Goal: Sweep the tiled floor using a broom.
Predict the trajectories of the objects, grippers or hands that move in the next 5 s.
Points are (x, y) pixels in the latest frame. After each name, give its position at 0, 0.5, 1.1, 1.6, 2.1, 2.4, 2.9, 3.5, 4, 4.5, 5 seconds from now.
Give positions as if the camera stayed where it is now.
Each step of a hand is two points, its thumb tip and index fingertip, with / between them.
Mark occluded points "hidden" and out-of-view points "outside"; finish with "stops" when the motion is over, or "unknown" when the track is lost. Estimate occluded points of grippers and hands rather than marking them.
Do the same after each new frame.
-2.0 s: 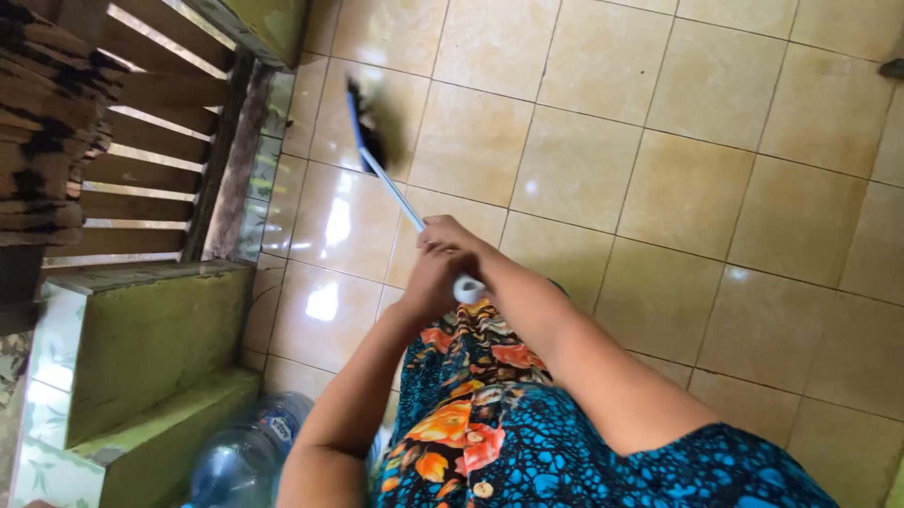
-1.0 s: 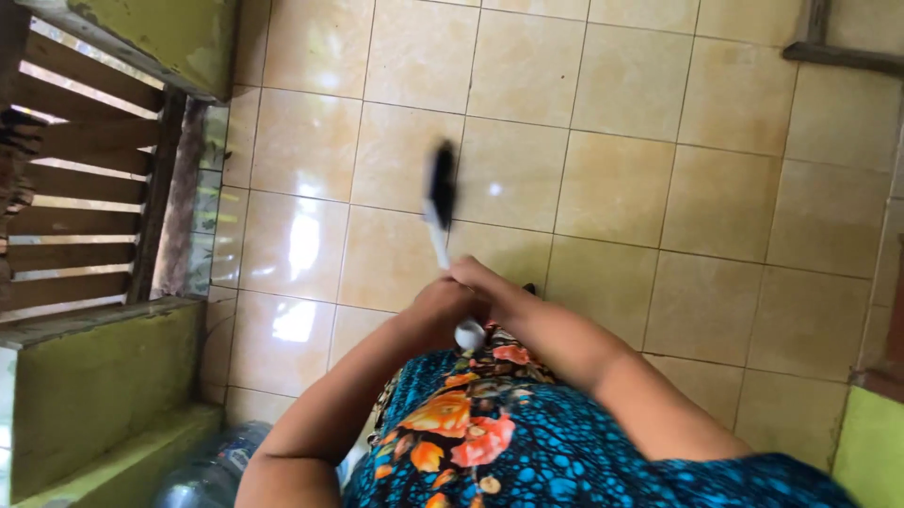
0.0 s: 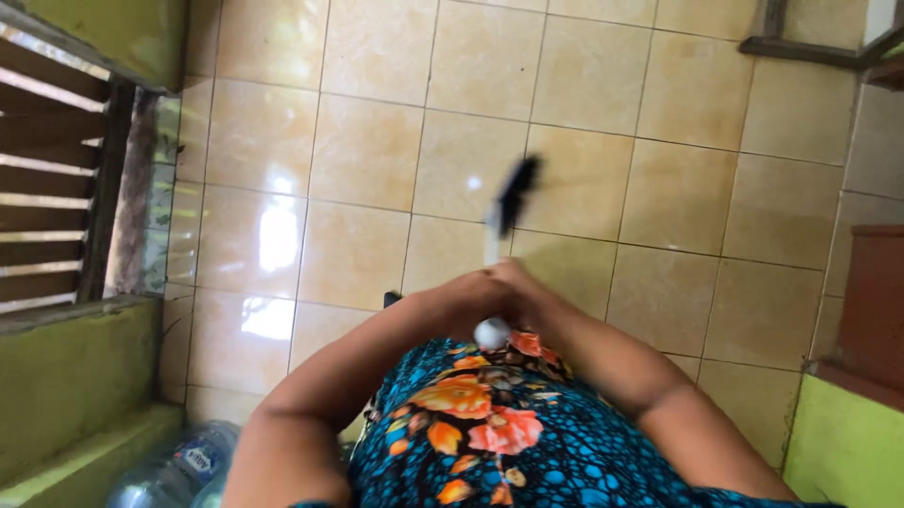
broom with pale blue handle and black bristles: (493, 237) (497, 200) (547, 218) (514, 173) (477, 132) (298, 110) (542, 38) (579, 14) outside outside outside
left hand: (496, 335)/(512, 328) (559, 333)/(577, 321) (540, 314)/(556, 318) (568, 314)/(593, 303) (456, 209)/(472, 202) (376, 167)/(384, 159) (530, 147)/(549, 139) (593, 69)/(611, 66) outside outside outside
right hand: (531, 259)/(529, 249) (524, 261)/(518, 248) (516, 265)/(519, 267) (532, 242)/(528, 236) (457, 196)/(465, 196) (352, 180)/(352, 177) (525, 132)/(531, 127) (542, 88)/(549, 89) (569, 21)/(563, 14) (516, 8)/(515, 12) outside

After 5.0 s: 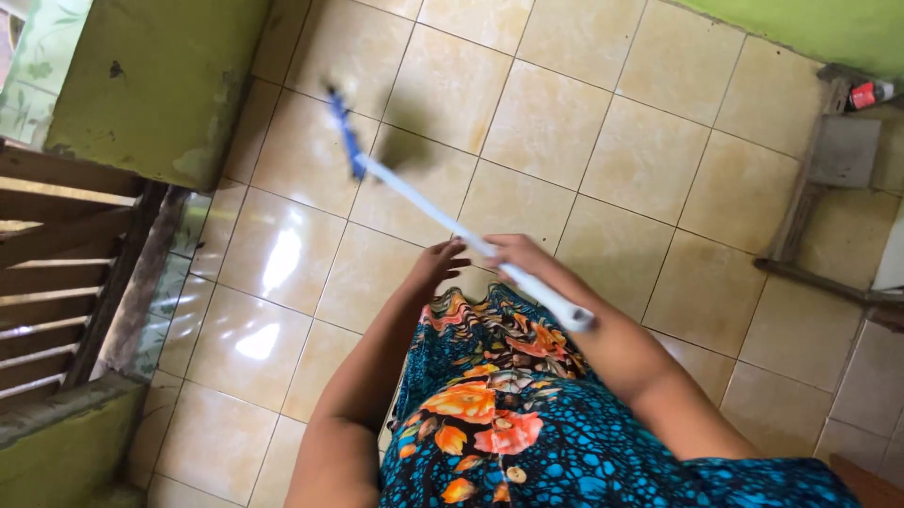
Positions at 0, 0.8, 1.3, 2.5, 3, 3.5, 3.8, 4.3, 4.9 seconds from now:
broom with pale blue handle and black bristles: (431, 210) (499, 124) outside outside outside outside outside outside outside
left hand: (457, 245)/(462, 241) (513, 150)/(507, 152) (528, 61)/(533, 72) outside outside outside outside outside (384, 57)/(400, 60)
right hand: (491, 265)/(480, 246) (518, 168)/(517, 175) (513, 31)/outside outside outside outside outside outside (314, 57)/(320, 55)

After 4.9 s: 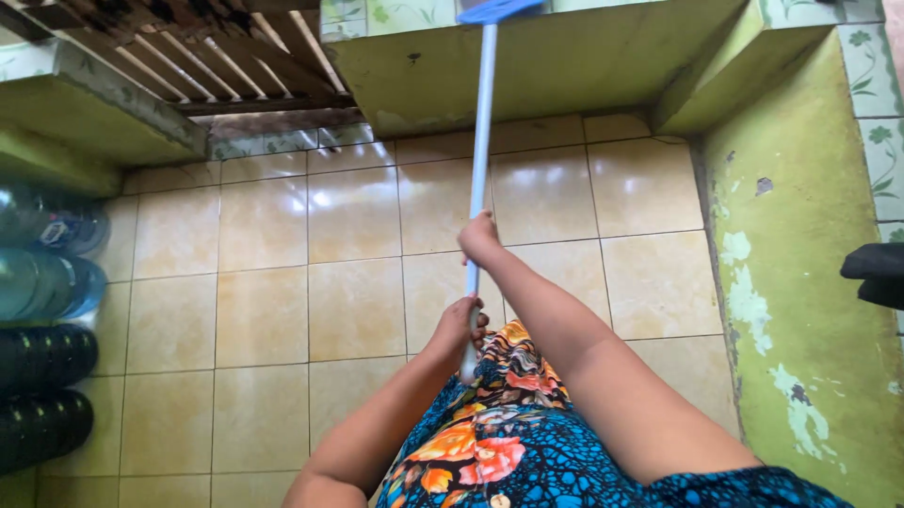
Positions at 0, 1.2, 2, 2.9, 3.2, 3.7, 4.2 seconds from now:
broom with pale blue handle and black bristles: (482, 148) (388, 188) (452, 301) (600, 388) (552, 368) (681, 362) (503, 347)
left hand: (477, 295)/(484, 307) (427, 319)/(437, 327) (453, 395)/(472, 409) (584, 458)/(595, 472) (616, 457)/(624, 477) (578, 432)/(587, 433) (543, 381)/(555, 400)
right hand: (471, 221)/(479, 220) (405, 252)/(410, 242) (452, 343)/(454, 336) (565, 415)/(568, 412) (571, 413)/(566, 399) (636, 400)/(642, 396) (551, 415)/(540, 396)

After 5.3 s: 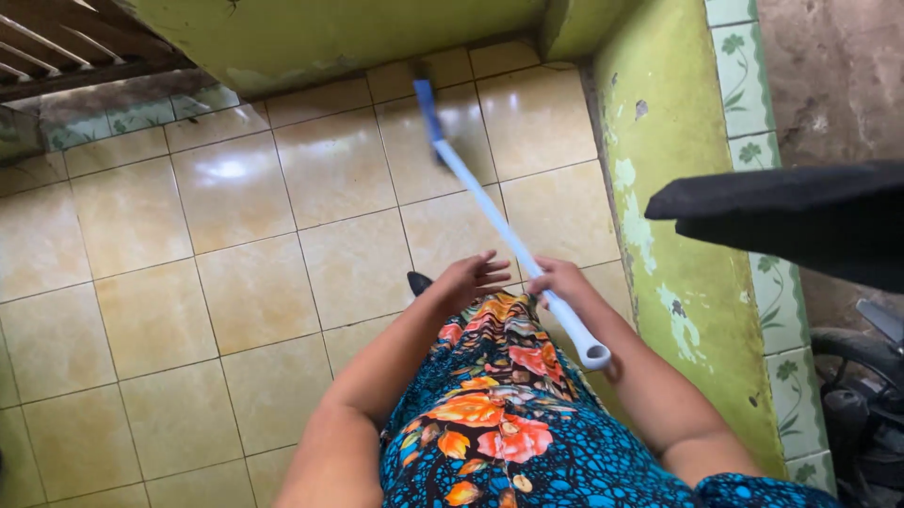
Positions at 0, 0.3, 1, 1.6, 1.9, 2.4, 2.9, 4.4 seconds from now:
broom with pale blue handle and black bristles: (487, 206) (582, 167) (529, 103) (465, 90) (549, 51) (445, 81) (591, 64) (552, 64)
left hand: (484, 252)/(497, 252) (477, 228)/(489, 229) (475, 144)/(491, 146) (501, 100)/(506, 104) (514, 71)/(516, 77) (471, 89)/(482, 92) (519, 81)/(527, 87) (558, 68)/(571, 84)
right hand: (533, 283)/(525, 259) (562, 213)/(567, 212) (561, 149)/(554, 142) (496, 117)/(495, 120) (581, 76)/(577, 74) (477, 107)/(470, 104) (580, 104)/(582, 103) (559, 87)/(558, 93)

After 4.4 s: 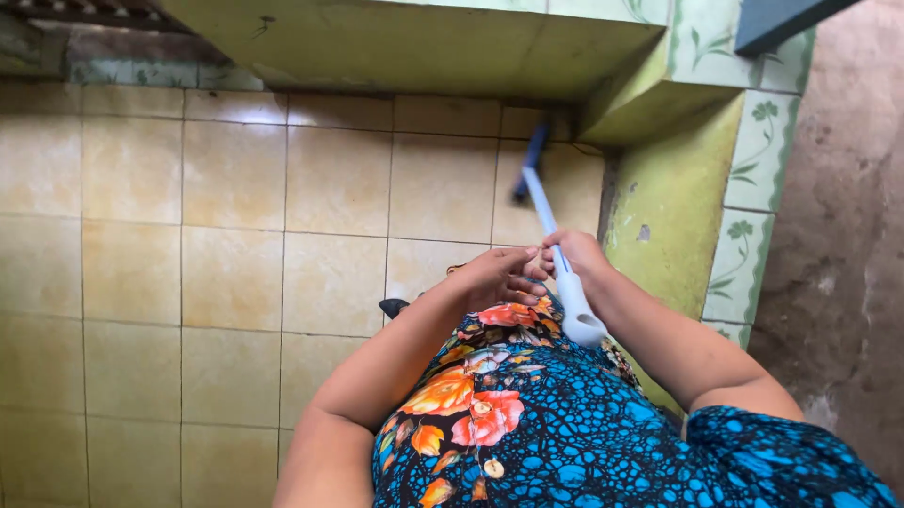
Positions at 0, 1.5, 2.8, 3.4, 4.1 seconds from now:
broom with pale blue handle and black bristles: (544, 212) (516, 205) (478, 175) (586, 218) (531, 198)
left hand: (530, 253)/(542, 262) (540, 268)/(541, 283) (498, 235)/(501, 238) (559, 271)/(561, 275) (554, 274)/(550, 269)
right hand: (543, 236)/(541, 242) (520, 227)/(520, 234) (467, 216)/(470, 215) (547, 243)/(544, 247) (522, 232)/(523, 233)

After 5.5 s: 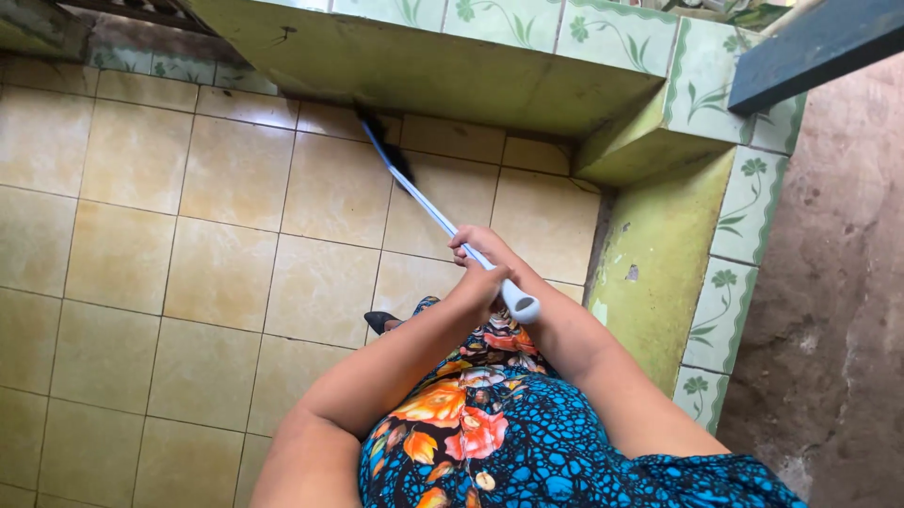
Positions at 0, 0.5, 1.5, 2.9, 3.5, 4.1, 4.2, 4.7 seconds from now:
broom with pale blue handle and black bristles: (434, 212) (514, 215) (508, 232) (439, 207) (418, 230) (378, 186) (425, 179) (294, 159)
left hand: (507, 271)/(495, 264) (497, 261)/(500, 265) (483, 271)/(485, 276) (448, 254)/(460, 246) (368, 260)/(380, 252) (299, 242)/(315, 235) (305, 238)/(320, 231) (287, 215)/(303, 213)
right hand: (452, 242)/(457, 238) (496, 238)/(496, 241) (484, 250)/(487, 253) (474, 231)/(471, 226) (409, 265)/(412, 262) (403, 206)/(408, 206) (435, 192)/(437, 194) (304, 183)/(308, 183)

